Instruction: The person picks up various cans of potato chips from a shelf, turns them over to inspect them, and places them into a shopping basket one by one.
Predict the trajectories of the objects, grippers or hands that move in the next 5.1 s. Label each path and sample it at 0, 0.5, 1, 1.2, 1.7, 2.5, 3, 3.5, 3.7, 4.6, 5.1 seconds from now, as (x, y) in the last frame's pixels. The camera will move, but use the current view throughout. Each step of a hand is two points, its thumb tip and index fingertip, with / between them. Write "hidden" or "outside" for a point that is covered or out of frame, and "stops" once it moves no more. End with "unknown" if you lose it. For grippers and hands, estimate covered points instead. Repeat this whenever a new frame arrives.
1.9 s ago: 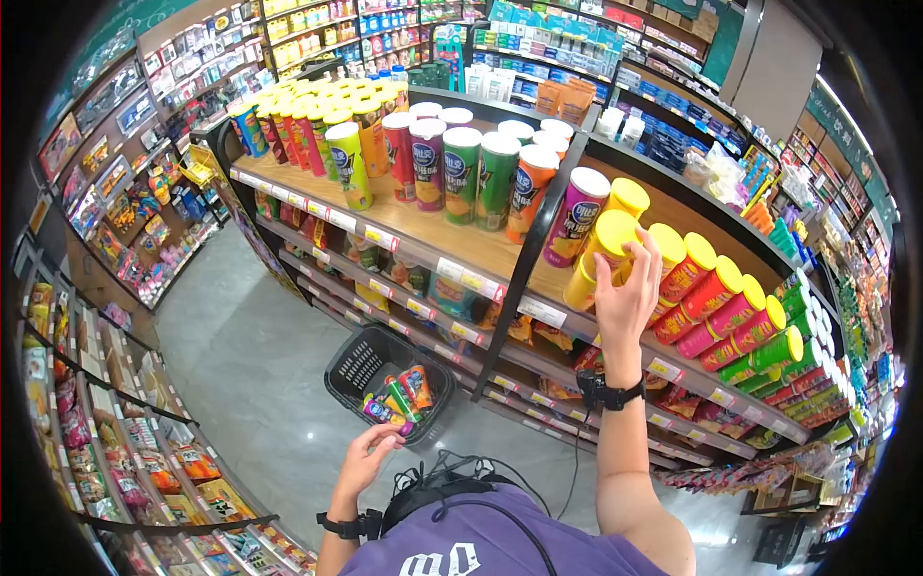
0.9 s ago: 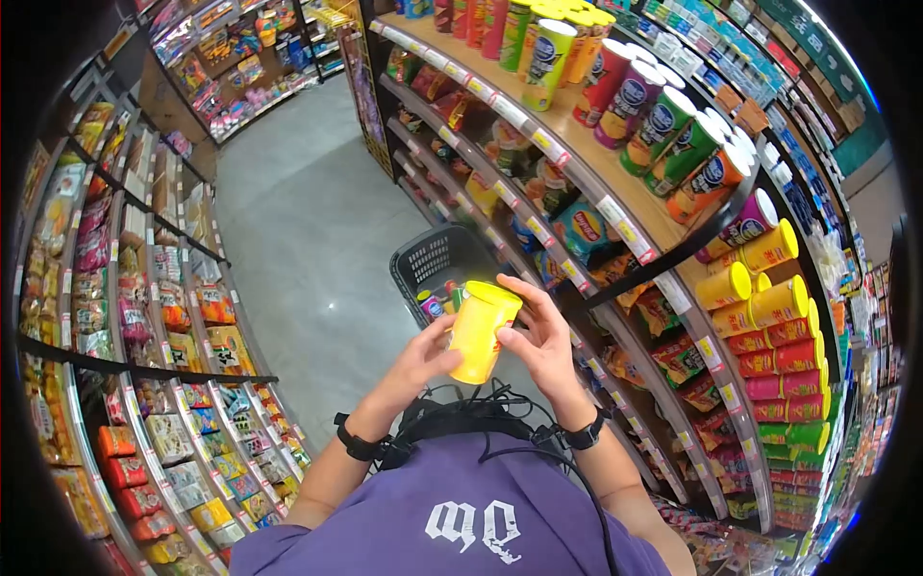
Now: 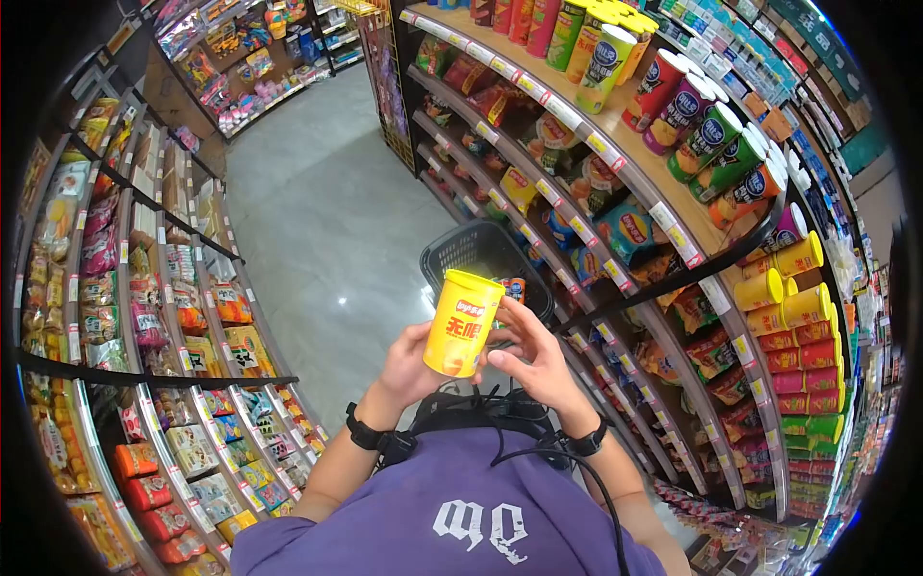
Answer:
short yellow Lay's chip can: (461, 324) (512, 320) (517, 320) (507, 311) (599, 309) (485, 323) (541, 411) stops
black plastic shopping basket: (483, 274) (483, 274) (483, 274) (483, 274) (483, 274) (483, 274) (483, 274) (483, 274) (483, 274) (532, 325) (567, 372)
left hand: (426, 317)/(481, 324) (494, 375)/(490, 303) (486, 372)/(496, 320) (492, 367)/(504, 312) (542, 345)/(555, 323) (481, 388)/(480, 382) (487, 357)/(491, 350) (515, 336)/(521, 334) (463, 368)/(467, 367) (482, 473)/(484, 474) (523, 499)/(524, 498)
right hand: (491, 359)/(501, 298) (548, 307)/(513, 287) (555, 295)/(507, 286) (562, 295)/(530, 279) (629, 298)/(636, 281) (490, 311)/(502, 298) (524, 321)/(528, 318) (587, 368)/(586, 369) (553, 360)/(557, 362) (550, 374)/(555, 381) (575, 417)/(578, 421)

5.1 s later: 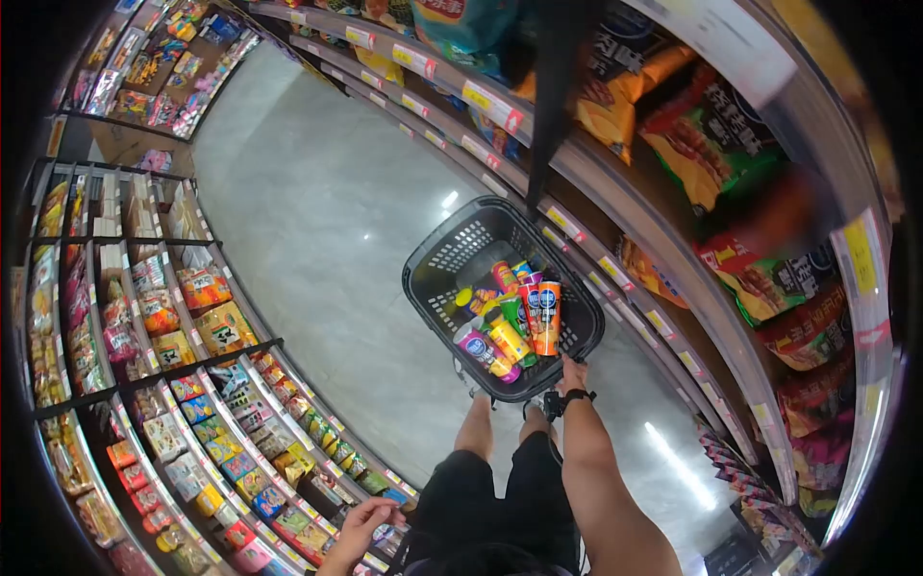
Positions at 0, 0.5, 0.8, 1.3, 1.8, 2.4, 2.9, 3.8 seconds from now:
black plastic shopping basket: (503, 298) (502, 458) stops
left hand: (386, 508)/(397, 504) (426, 551)/(446, 539) (439, 572)/(462, 550) (359, 567)/(393, 546) (341, 544)/(379, 517) outside unknown
right hand: (559, 355)/(570, 359) (616, 375)/(614, 366) (710, 388)/(700, 370) unknown

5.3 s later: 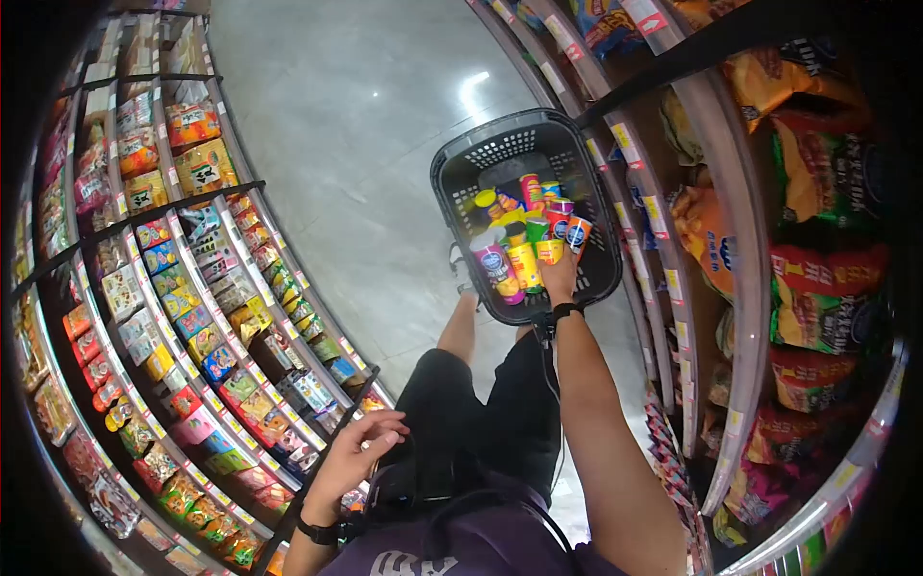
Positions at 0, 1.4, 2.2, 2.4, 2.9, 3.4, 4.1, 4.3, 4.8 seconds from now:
short red Lay's chip can with yellow lid: hidden hidden hidden hidden outside (366, 569) outside (613, 562) (594, 265)
left hand: (395, 437)/(401, 417) outside outside outside unknown
right hand: (540, 264)/(563, 243) (770, 471)/(778, 444) unknown

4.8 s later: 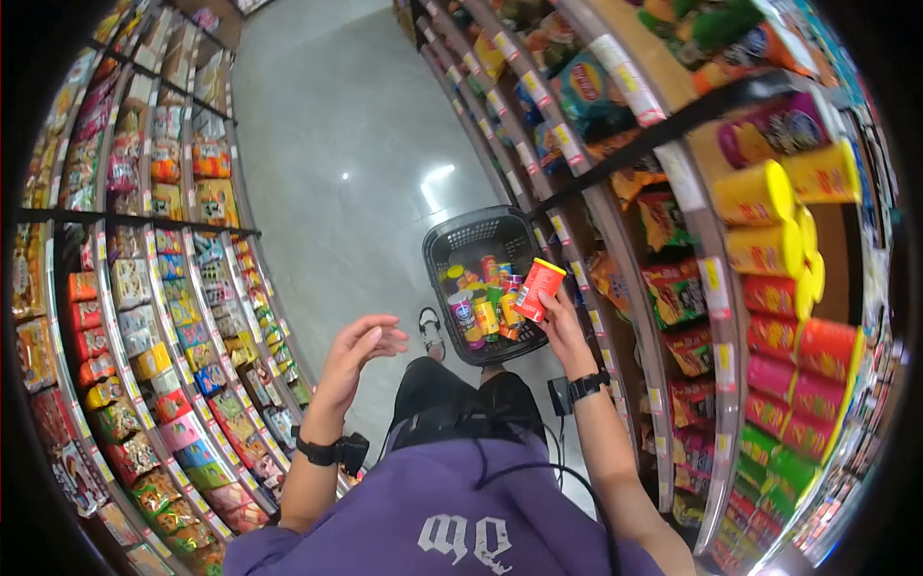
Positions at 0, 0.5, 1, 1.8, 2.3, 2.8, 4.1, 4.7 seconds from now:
short red Lay's chip can with yellow lid: (539, 289) (483, 275) (473, 262) hidden hidden hidden hidden hidden
short red Lay's chip can with yellow lid: (829, 348) (829, 348) (829, 348) (829, 348) (829, 348) (855, 353) (495, 371) (508, 358)
left hand: (381, 332)/(399, 322) (372, 372)/(381, 371) (386, 358)/(394, 365) (395, 309)/(415, 310) (470, 355)/(493, 353) (455, 392)/(476, 382) (439, 441)/(519, 403) (457, 429)/(534, 389)
right hand: (541, 293)/(540, 282) (471, 274)/(487, 263) (466, 264)/(479, 255) (578, 297)/(578, 288) (841, 438)/(863, 442) unknown

